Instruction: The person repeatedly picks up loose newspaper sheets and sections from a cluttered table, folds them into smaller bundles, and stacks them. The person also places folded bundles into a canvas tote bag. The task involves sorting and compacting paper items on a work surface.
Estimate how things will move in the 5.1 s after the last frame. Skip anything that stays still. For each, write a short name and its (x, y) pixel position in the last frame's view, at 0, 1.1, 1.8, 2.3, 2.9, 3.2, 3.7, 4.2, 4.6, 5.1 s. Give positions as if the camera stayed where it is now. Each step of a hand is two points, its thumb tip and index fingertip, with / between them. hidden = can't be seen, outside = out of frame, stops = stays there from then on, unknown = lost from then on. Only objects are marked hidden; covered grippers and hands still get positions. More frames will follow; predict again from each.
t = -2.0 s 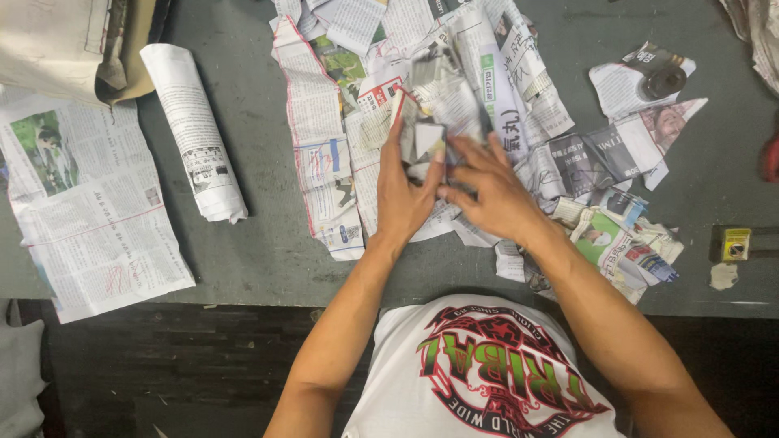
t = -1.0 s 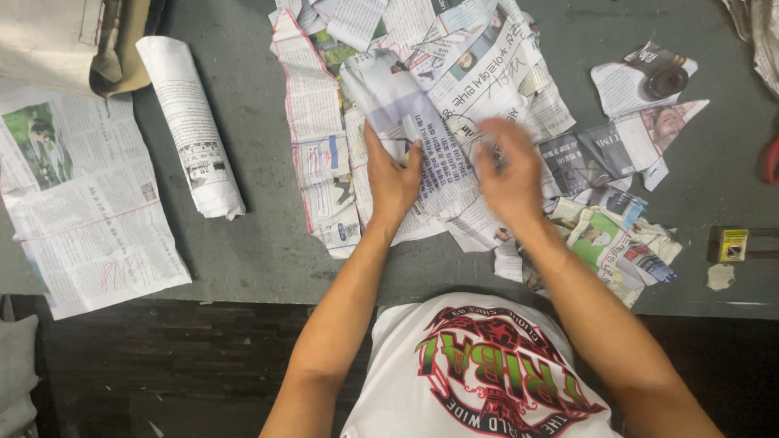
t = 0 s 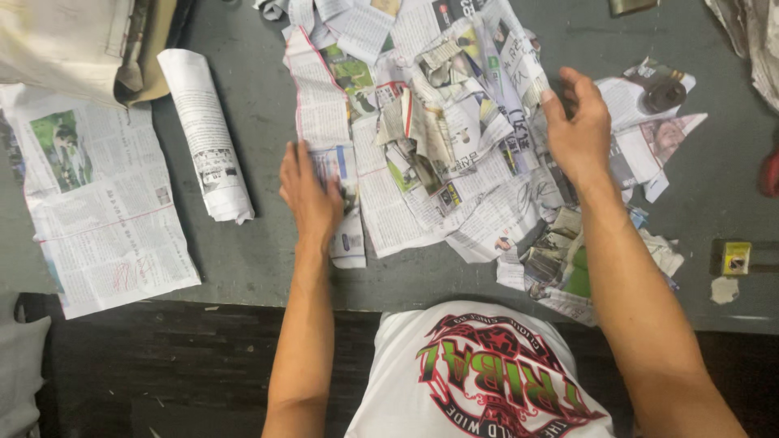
bundle of white newspaper pieces: (444, 122) (444, 122) (464, 117) (441, 110) outside outside outside stops
red-edged newspaper strip with blue patch: (326, 144) (455, 87) (451, 129) hidden hidden hidden hidden hidden hidden hidden
newspaper piece with dark photo and black handwriting: (523, 204) (523, 204) (523, 204) (523, 204) (523, 204) (523, 204) (523, 204) (543, 226) (590, 165) outside
left hand: (330, 176)/(300, 139) (418, 95)/(407, 74) (417, 155)/(407, 162) (436, 152)/(410, 131) outside outside (590, 87)/(597, 63) (510, 225)/(505, 194) (489, 202)/(486, 182) (432, 1)/outside
right hand: (546, 93)/(563, 69) (575, 118)/(586, 89) (518, 110)/(524, 91) (442, 220)/(440, 196) (614, 202)/(620, 176) (666, 221)/(670, 199) (691, 256)/(698, 238) (565, 208)/(577, 197) (665, 155)/(671, 148) outside

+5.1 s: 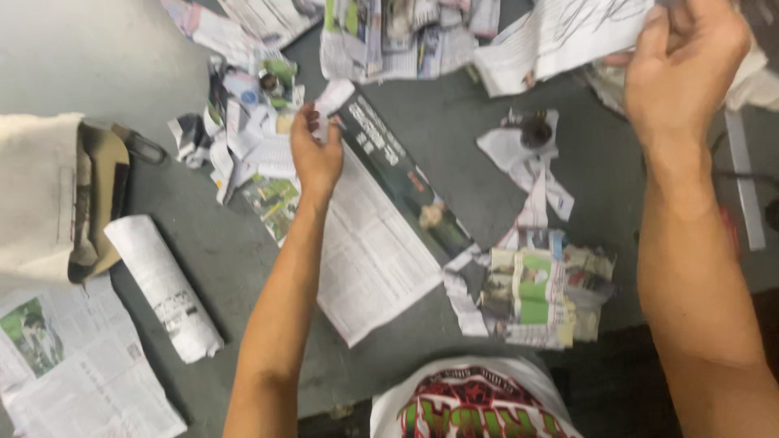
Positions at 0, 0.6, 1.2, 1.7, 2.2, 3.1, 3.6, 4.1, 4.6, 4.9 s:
bundle of white newspaper pieces: (402, 36) (410, 9) outside (430, 10) (430, 10) hidden hidden hidden hidden hidden
newspaper piece with dark photo and black handwriting: (572, 36) outside outside outside outside hidden hidden hidden hidden hidden
brass padlock: (494, 69) (494, 69) (482, 67) (478, 21) hidden hidden hidden hidden hidden hidden
newspaper piece with green photo: (536, 292) (536, 292) (536, 292) (536, 292) (536, 292) (584, 302) (598, 333) (547, 368) (561, 362) (541, 333)
small twisted white paper scrap: (464, 298) (464, 298) (464, 298) (464, 298) (464, 298) (504, 319) (505, 307) (516, 258) (496, 238) (496, 238)
yellowed newspaper strip with red outline: hidden hidden hidden hidden hidden hidden hidden (560, 302) (544, 293) (550, 303)
left hand: (334, 122)/(310, 104) (364, 41)/(363, 36) (455, 31)/outside (455, 59)/outside (465, 170)/(468, 146) (482, 315)/(478, 290) (494, 345)/(514, 307) (498, 260)/(515, 247) (488, 372)/(510, 329) (455, 333)/(481, 321)
right hand: (657, 19)/outside (411, 28)/(405, 20) (470, 78)/(492, 26) (465, 42)/outside (578, 116)/(580, 91) (579, 324)/(590, 309) (597, 332)/(604, 320) (503, 402)/(498, 372) (553, 318)/(582, 299) (570, 324)/(589, 302)

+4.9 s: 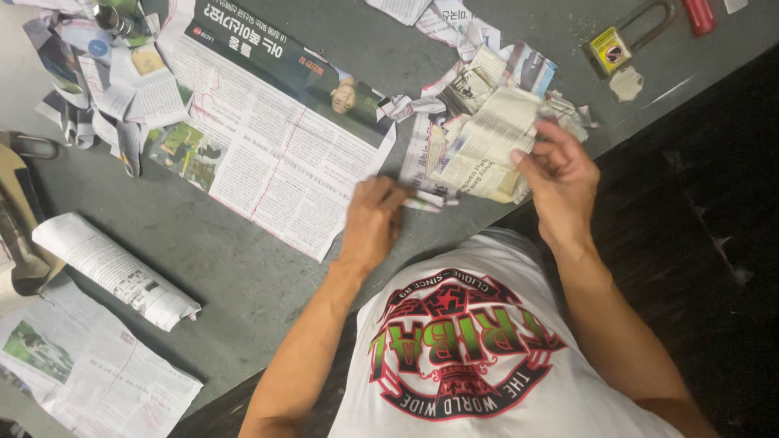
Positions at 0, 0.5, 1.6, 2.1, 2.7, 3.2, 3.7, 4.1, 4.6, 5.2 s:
newspaper piece with green photo: (424, 183) (404, 122) stops
yellowed newspaper strip with red outline: (489, 144) (419, 186) (374, 199) (358, 207) (298, 206) stops
yellowed newspaper strip printed GROUP: hidden (484, 158) (497, 120) (473, 170) (447, 163) (427, 239) (422, 235) (434, 220) (395, 217) (405, 208)
newspaper strip with light blue advert: hidden (494, 85) (494, 85) (494, 85) (494, 85) (494, 85) (494, 85) (494, 85) (494, 85) (525, 78)
left hand: (395, 211)/(414, 190) (410, 243)/(375, 197) (330, 266)/(319, 252) (326, 272)/(316, 253) (373, 227)/(350, 197) (409, 238)/(409, 206) (432, 235)/(413, 197) (396, 249)/(396, 214) (350, 258)/(342, 238) (375, 228)/(350, 200)
right hand: (514, 160)/(534, 127) (442, 257)/(423, 255) (500, 142)/(515, 106) (478, 171)/(483, 138) (465, 191)/(466, 179) (446, 226)/(446, 186) (425, 226)/(418, 212) (463, 192)/(461, 176) (444, 180)/(441, 151) (498, 131)/(498, 104)

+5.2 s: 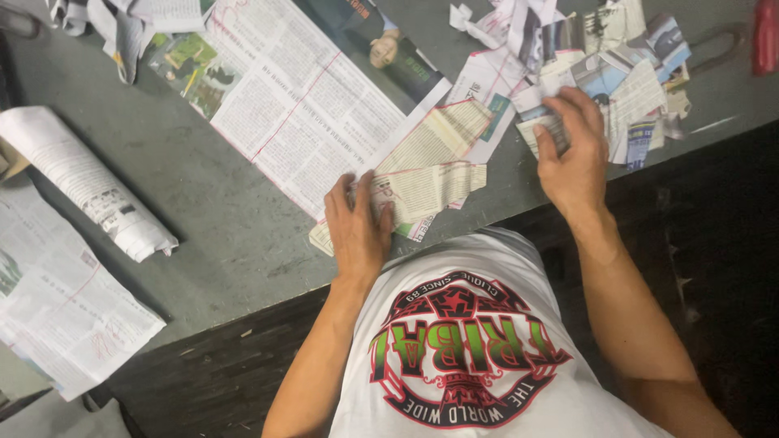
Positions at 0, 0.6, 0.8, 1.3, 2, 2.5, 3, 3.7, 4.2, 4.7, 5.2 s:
newspaper piece with green photo: (481, 122) (481, 122) (481, 122) (481, 122) (436, 140) (506, 132) (487, 179) (527, 94) (527, 94) hidden hidden
yellowed newspaper strip with red outline: (420, 148) (420, 148) (420, 148) (420, 148) (436, 190) (554, 115) (488, 147) (518, 130) (518, 130) hidden hidden
yellowed newspaper strip printed GROUP: (426, 191) (426, 191) (426, 191) (426, 191) (436, 173) (560, 118) (497, 162) (533, 142) (533, 142) hidden hidden
small yellowed newspaper piece: (633, 97) (633, 97) (633, 97) (633, 97) hidden hidden (610, 129) (502, 176) (509, 175) hidden hidden
newspaper strip with light blue advert: (596, 83) (593, 94) (605, 85) (603, 79) (662, 71) (662, 71) (662, 71) (662, 71) (634, 95) (537, 154) (500, 167)
white newspaper piece with blue advert and red writing: (635, 136) (635, 136) (635, 136) (635, 136) (635, 136) (635, 136) (635, 136) (635, 136) (635, 136) (635, 136) (604, 144)
left hand: (388, 207)/(369, 172) (393, 211)/(374, 190) (395, 215)/(372, 174) (388, 217)/(365, 171) (427, 196)/(418, 164) (505, 152)/(501, 121) (454, 202)/(454, 192) (494, 197)/(493, 137) (487, 189)/(492, 151) (434, 196)/(425, 156) (398, 215)/(400, 179)
right hand: (540, 132)/(549, 103) (474, 168)/(475, 145) (492, 141)/(494, 117) (555, 99)/(560, 78) (506, 142)/(505, 126) (565, 151)/(566, 133) (603, 161)/(619, 149) (524, 204)/(514, 193) (642, 91)/(674, 80) (481, 224)/(473, 206) (585, 156)/(619, 136)

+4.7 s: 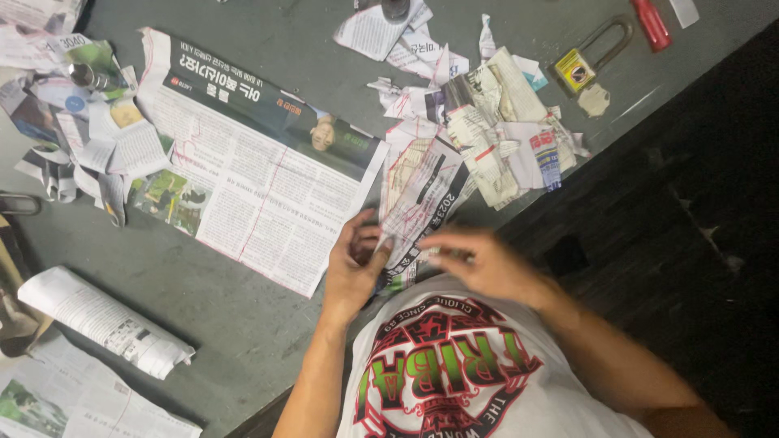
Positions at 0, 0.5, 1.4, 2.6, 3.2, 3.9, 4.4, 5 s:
newspaper strip with light blue advert: (420, 204) (402, 220) (412, 204) stops
white newspaper piece with blue advert and red writing: (536, 155) (531, 159) (438, 219) (399, 255) (387, 235) (409, 242) (412, 241) (422, 239)
long white newspaper strip with teal patch: (528, 73) (528, 73) (528, 73) (528, 73) (528, 73) (528, 73) (513, 87) (490, 109)
creased bundle of yellowed newspaper: (489, 128) (489, 128) (489, 128) (489, 128) (489, 128) (489, 128) (508, 127) (482, 158)
left hand: (389, 247)/(374, 213) (367, 271)/(362, 238) (431, 240)/(417, 199) (369, 233)/(376, 212) (330, 237)/(314, 214) (350, 281)/(347, 299) (343, 243)/(335, 242) (389, 221)/(384, 206)
right hand: (436, 264)/(425, 248) (528, 171)/(553, 144) (447, 252)/(440, 235) (434, 260)/(420, 240) (445, 243)/(440, 234) (482, 177)/(485, 165) (544, 79)/(562, 55) (516, 123)/(514, 115)

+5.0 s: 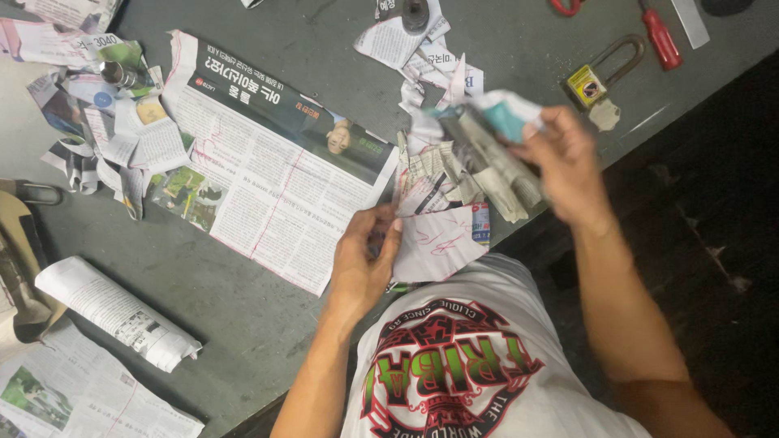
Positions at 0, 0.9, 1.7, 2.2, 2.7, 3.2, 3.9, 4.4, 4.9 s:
white newspaper piece with blue advert and red writing: (436, 241) (390, 265) stops
long white newspaper strip with teal patch: (502, 116) (406, 182) (489, 188) (595, 121) (537, 120) stops
creased bundle of yellowed newspaper: (493, 164) (491, 170) (491, 170) (498, 176) (478, 178) (479, 155) (449, 172) (429, 188) (399, 174)
newspaper scraps printed Opinion: hidden hidden hidden hidden hidden hidden hidden (475, 154) (538, 136)
left hand: (399, 224)/(394, 209) (407, 214)/(407, 200) (398, 258)/(399, 248) (488, 198)/(483, 170) (454, 200)/(457, 191) (426, 202)/(426, 186) (444, 187)/(406, 153) (404, 205)/(379, 172) (340, 197)/(329, 165)
right hand: (527, 130)/(524, 123) (430, 279)/(430, 240) (562, 136)/(573, 107) (657, 107)/(669, 90) (515, 184)/(519, 161) (551, 154)/(536, 152) (493, 169)/(529, 132) (478, 179)/(495, 142) (553, 142)/(563, 109)

